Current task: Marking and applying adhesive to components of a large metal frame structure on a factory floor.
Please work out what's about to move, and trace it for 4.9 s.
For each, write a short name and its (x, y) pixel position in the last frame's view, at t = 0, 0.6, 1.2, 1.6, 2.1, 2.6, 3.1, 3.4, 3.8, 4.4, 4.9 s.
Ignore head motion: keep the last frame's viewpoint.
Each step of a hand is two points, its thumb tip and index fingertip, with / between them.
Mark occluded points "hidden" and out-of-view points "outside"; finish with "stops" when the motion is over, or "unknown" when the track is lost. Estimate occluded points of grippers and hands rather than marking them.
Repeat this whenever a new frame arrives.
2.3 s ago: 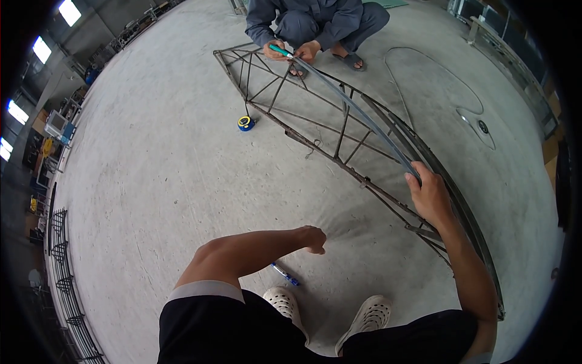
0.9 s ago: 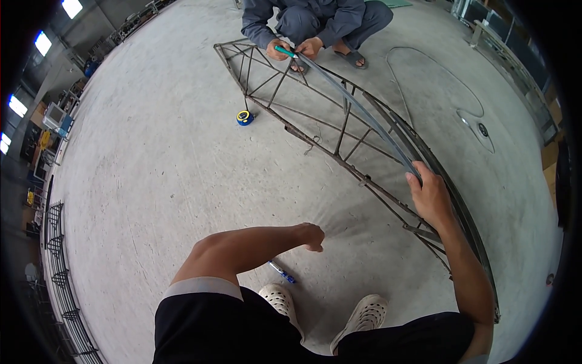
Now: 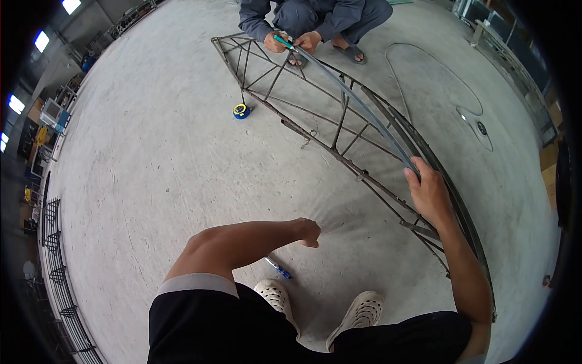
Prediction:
curved grey metal bar: (354, 98) (354, 96) (424, 188) (424, 188) (424, 188) (424, 188) (438, 206) (429, 203) (428, 201) (431, 198) (431, 196)
right hand: (409, 170)/(413, 161) (405, 172)/(415, 154) (412, 105)/(412, 95) (443, 42)/(428, 52) (496, 167)/(489, 159) (451, 276)/(463, 267) (464, 269)/(474, 266) (454, 274)/(464, 271) (453, 274)/(463, 271) (461, 270)/(464, 268) (433, 258)/(442, 246)

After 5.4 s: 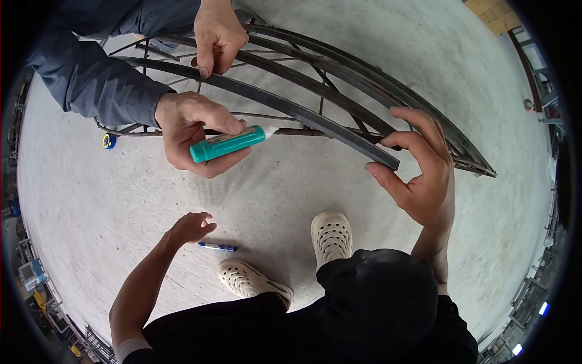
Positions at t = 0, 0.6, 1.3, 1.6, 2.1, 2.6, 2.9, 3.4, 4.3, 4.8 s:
curved grey metal bar: (254, 93) (259, 94) (259, 94) (260, 95) (262, 96) (261, 98) (256, 97) (369, 153) (258, 95) (258, 95)
left hand: (214, 227)/(209, 220) (213, 229)/(207, 223) (214, 229)/(208, 221) (214, 227)/(209, 220) (214, 228)/(209, 221) (213, 228)/(209, 221) (212, 230)/(207, 223) (211, 231)/(206, 224) (197, 194)/(191, 184) (219, 195)/(212, 183)
right hand: (382, 162)/(396, 150) (377, 165)/(392, 158) (380, 164)/(394, 153) (382, 161)/(396, 152) (388, 156)/(399, 151) (387, 158)/(399, 152) (374, 161)/(389, 153) (372, 160)/(387, 151) (471, 247)/(435, 214) (324, 240)/(308, 195)

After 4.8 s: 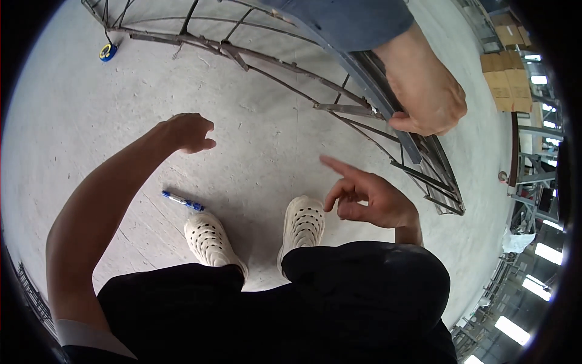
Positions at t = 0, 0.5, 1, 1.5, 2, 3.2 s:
left hand: (213, 142)/(208, 128) (208, 144)/(205, 130) (205, 144)/(202, 131) (199, 154)/(204, 144) (196, 157)/(200, 147) (191, 163)/(196, 155)
right hand: (332, 213)/(325, 167) (332, 148)/(369, 121) (332, 150)/(367, 118) (326, 153)/(366, 119) (329, 152)/(365, 118) (321, 161)/(328, 161)

